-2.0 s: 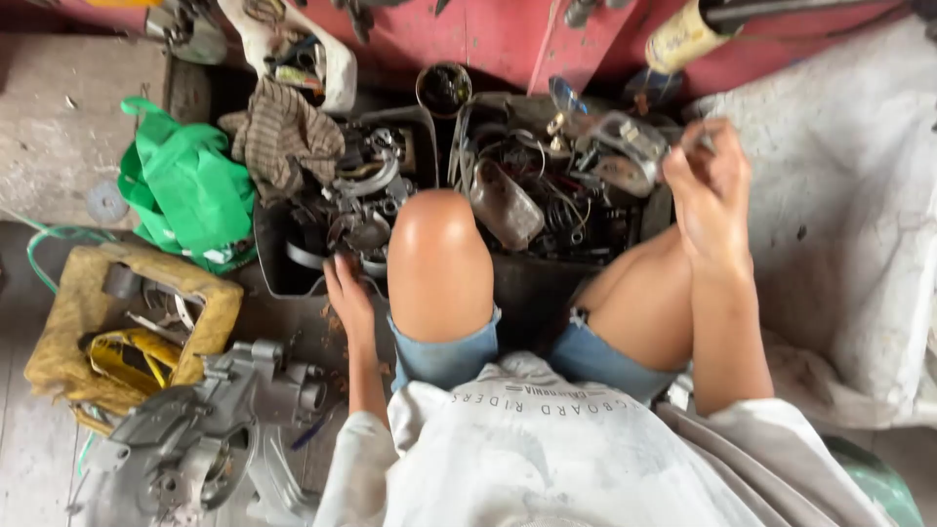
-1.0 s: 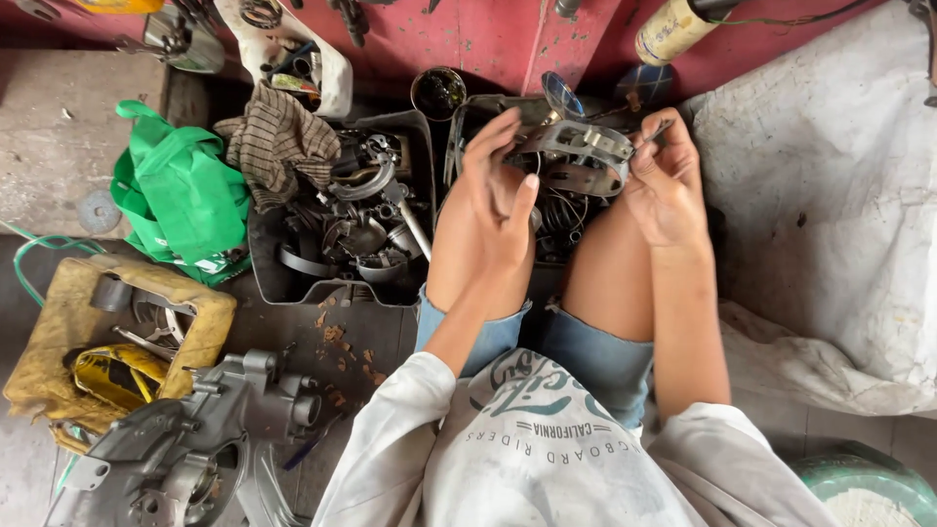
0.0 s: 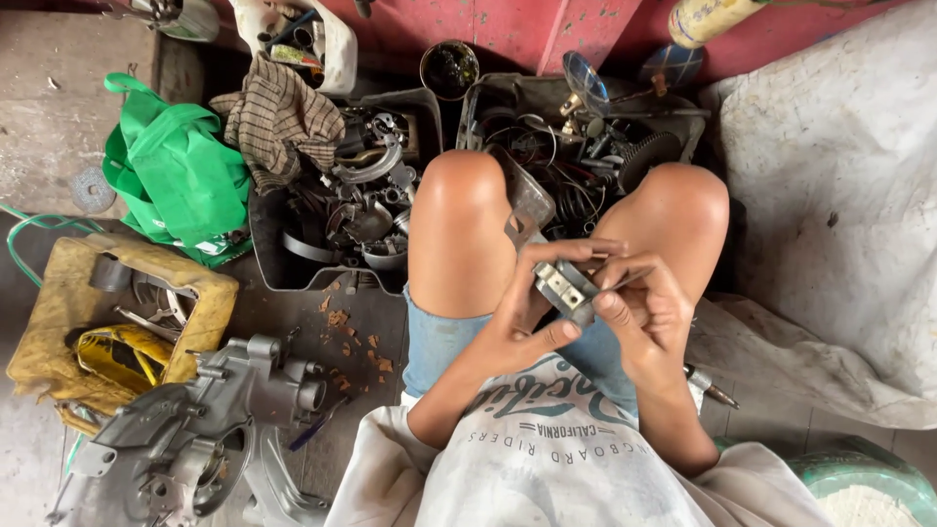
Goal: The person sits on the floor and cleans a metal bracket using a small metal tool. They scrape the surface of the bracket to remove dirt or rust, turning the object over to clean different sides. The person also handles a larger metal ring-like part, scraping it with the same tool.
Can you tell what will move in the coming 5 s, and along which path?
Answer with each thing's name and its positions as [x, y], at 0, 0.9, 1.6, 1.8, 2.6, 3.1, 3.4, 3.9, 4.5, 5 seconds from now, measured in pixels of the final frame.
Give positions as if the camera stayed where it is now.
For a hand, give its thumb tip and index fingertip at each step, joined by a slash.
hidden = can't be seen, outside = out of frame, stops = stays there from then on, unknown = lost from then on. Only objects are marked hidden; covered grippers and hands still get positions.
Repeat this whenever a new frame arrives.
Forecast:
ring-shaped metal bracket with slotted tabs: [567, 291] [561, 265] [542, 255] [542, 257] [539, 281] [532, 281] [528, 281] stops
thin flat metal scraper blade: [625, 280] [671, 269] [645, 233] [645, 242] [642, 274] [642, 275] [634, 279] [626, 284] [619, 285] [619, 289]
left hand: [583, 328]/[589, 245] [589, 307]/[569, 209] [582, 284]/[546, 223] [589, 289]/[546, 228] [573, 298]/[540, 252] [570, 300]/[534, 251] [567, 294]/[532, 252] [574, 292]/[540, 244] [574, 285]/[534, 239] [571, 288]/[533, 238]
right hand: [601, 291]/[604, 284] [638, 269]/[664, 249] [609, 242]/[634, 227] [607, 253]/[631, 237] [598, 287]/[628, 267] [599, 276]/[629, 262] [587, 285]/[615, 271] [584, 280]/[597, 280] [576, 284]/[587, 283] [581, 287]/[591, 289]

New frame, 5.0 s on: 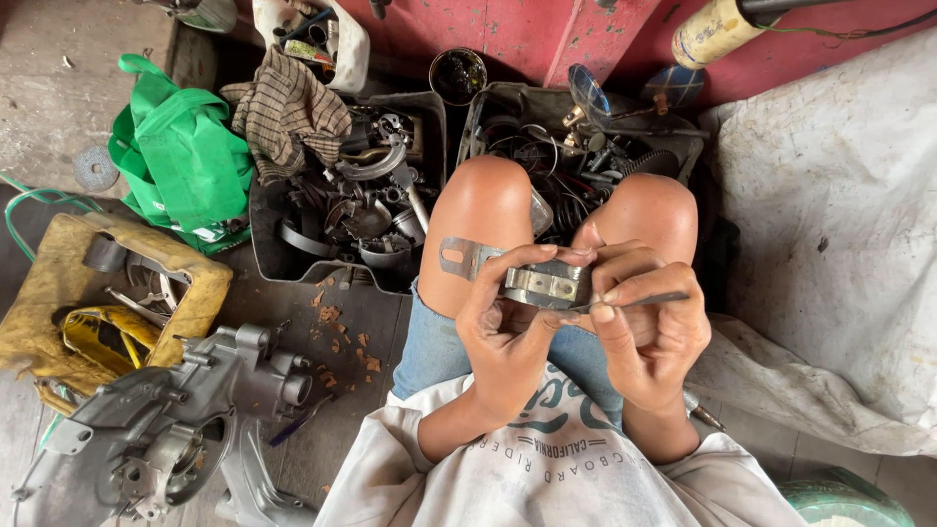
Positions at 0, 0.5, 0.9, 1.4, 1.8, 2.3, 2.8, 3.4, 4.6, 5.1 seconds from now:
ring-shaped metal bracket with slotted tabs: [539, 281] [537, 278] [556, 273] [563, 260] [560, 264] [558, 269] [548, 271] [545, 274] [572, 267] [577, 287]
thin flat metal scraper blade: [634, 302] [632, 298] [662, 271] [675, 270] [671, 278] [669, 278] [658, 280] [647, 288] [649, 293] [691, 310]
left hand: [585, 297]/[550, 245] [589, 295]/[555, 245] [603, 300]/[575, 242] [600, 300]/[583, 217] [589, 298]/[582, 223] [591, 300]/[569, 233] [579, 298]/[556, 230] [575, 305]/[552, 235] [556, 278]/[560, 200] [558, 294]/[584, 233]
right hand: [596, 297]/[605, 300] [595, 289]/[604, 292] [618, 263]/[627, 268] [634, 268]/[659, 263] [628, 275]/[659, 269] [623, 278]/[654, 268] [611, 284]/[640, 271] [609, 296]/[636, 284] [648, 285]/[717, 271] [672, 315]/[688, 294]

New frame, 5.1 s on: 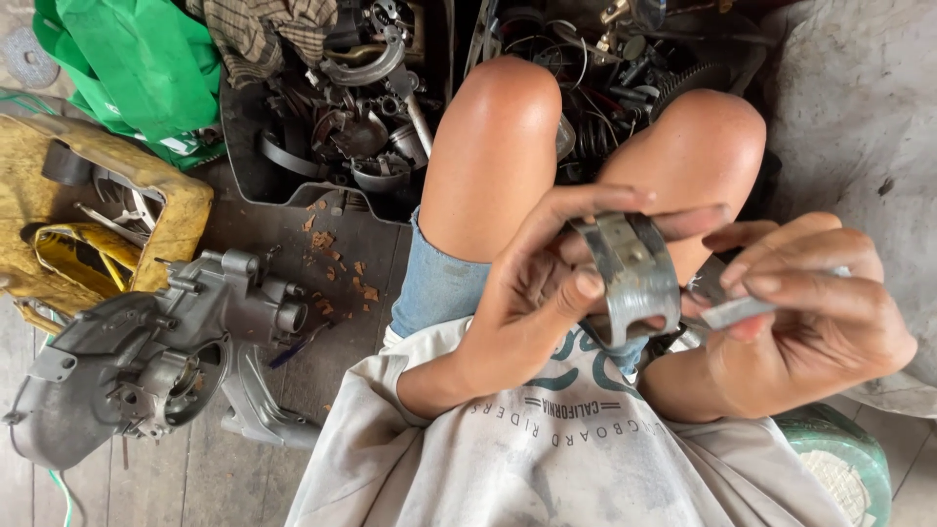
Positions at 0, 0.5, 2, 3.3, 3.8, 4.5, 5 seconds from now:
ring-shaped metal bracket with slotted tabs: [627, 274] [642, 279] [609, 262] [611, 242] [617, 241] [603, 238] [596, 237]
thin flat metal scraper blade: [758, 302] [763, 344] [677, 300] [685, 270] [689, 274] [660, 272] [655, 272]
left hand: [604, 284]/[640, 199] [619, 303]/[658, 233] [640, 356]/[629, 206] [628, 314]/[609, 202] [634, 311]/[622, 196] [623, 313]/[603, 195] [632, 309]/[599, 205]
right hand: [732, 305]/[757, 281] [755, 309]/[809, 331] [668, 307]/[689, 321] [647, 311]/[635, 325] [639, 302]/[626, 323] [618, 302]/[615, 311] [605, 309]/[612, 319]

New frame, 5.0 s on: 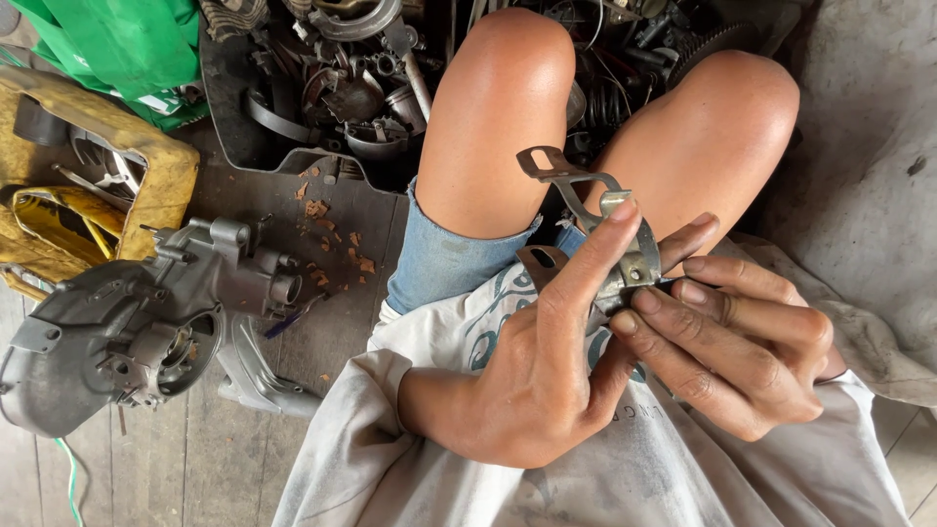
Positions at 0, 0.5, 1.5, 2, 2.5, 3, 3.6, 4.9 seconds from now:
ring-shaped metal bracket with slotted tabs: [615, 252] [606, 247] [607, 265] [596, 305] [617, 296] [596, 308] [598, 329] [587, 336]
thin flat metal scraper blade: [674, 281] [670, 279] [791, 312] [717, 266] [732, 288] [703, 297] [673, 305] [652, 383]
left hand: [648, 328]/[624, 223] [640, 329]/[621, 214] [640, 344]/[597, 216] [626, 383]/[572, 216] [613, 395]/[584, 239] [580, 408]/[624, 169] [597, 442]/[656, 249] [653, 413]/[638, 273]
right hand: [615, 317]/[623, 331] [614, 308]/[627, 321] [799, 247]/[840, 289] [699, 273]/[715, 276] [679, 266]/[718, 273] [662, 276]/[678, 278] [673, 280]/[686, 274] [648, 379]/[673, 392]

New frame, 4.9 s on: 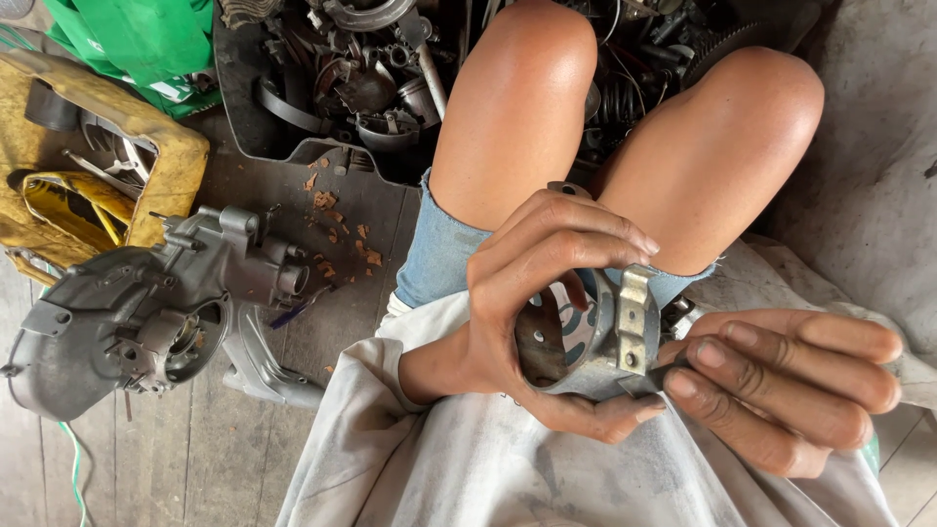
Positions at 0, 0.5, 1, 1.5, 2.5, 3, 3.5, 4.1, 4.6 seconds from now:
ring-shaped metal bracket with slotted tabs: [594, 325] [590, 319] [599, 317] [602, 319] [611, 303] [606, 290] [609, 287] [616, 299] [607, 313]
thin flat metal scraper blade: [659, 378] [662, 343] [658, 352] [661, 329] [667, 289] [671, 311] [673, 293] [675, 299] [661, 349]
left hand: [659, 404]/[647, 262] [657, 381]/[630, 262] [655, 381]/[648, 265] [660, 381]/[649, 269] [666, 352]/[642, 235] [658, 341]/[632, 214] [666, 329]/[634, 225] [672, 349]/[647, 238] [651, 382]/[658, 257]
right hand: [654, 374]/[680, 387] [661, 374]/[666, 363] [657, 365]/[685, 365] [648, 344]/[669, 341] [645, 310]/[671, 306] [669, 313]/[722, 326] [667, 295]/[683, 312] [668, 318]/[691, 322] [654, 365]/[685, 366]

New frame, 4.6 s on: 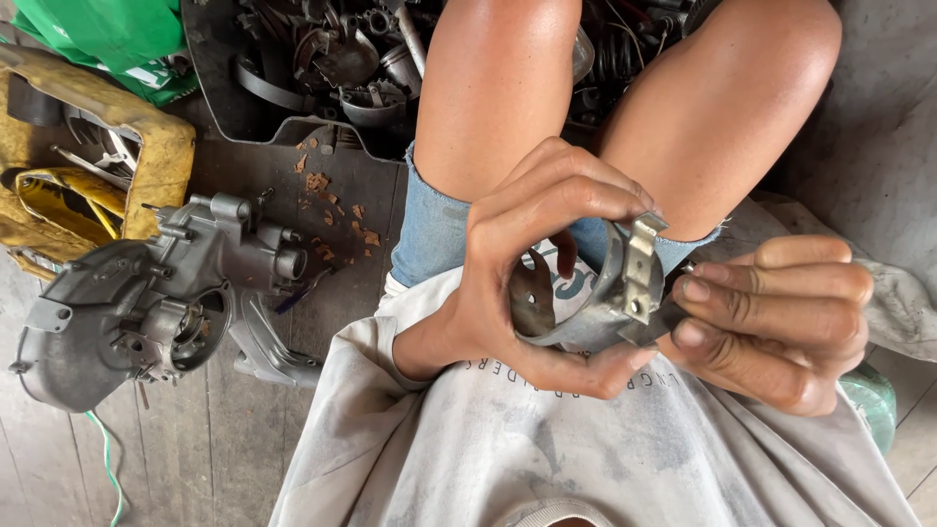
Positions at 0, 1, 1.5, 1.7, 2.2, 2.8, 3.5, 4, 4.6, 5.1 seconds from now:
ring-shaped metal bracket with slotted tabs: [593, 287] [579, 292] [572, 293] [570, 289] [583, 284] [586, 295] [583, 287] [582, 289] [575, 291] [563, 301]
thin flat metal scraper blade: [659, 322] [640, 333] [637, 325] [639, 318] [646, 297] [655, 336] [643, 307] [641, 325] [636, 301] [626, 330]
left hand: [642, 359]/[646, 223] [608, 371]/[642, 240] [606, 371]/[629, 243] [606, 366]/[628, 235] [617, 363]/[641, 244] [643, 373]/[638, 226] [640, 349]/[630, 225] [643, 355]/[630, 222] [623, 358]/[633, 232] [604, 383]/[632, 253]
right hand: [652, 339]/[684, 340] [639, 351]/[671, 350] [638, 338]/[664, 345] [637, 327]/[664, 335] [637, 307]/[657, 317] [663, 350]/[683, 352] [641, 317]/[666, 323] [641, 333]/[666, 341] [628, 319]/[655, 320] [640, 353]/[648, 348]

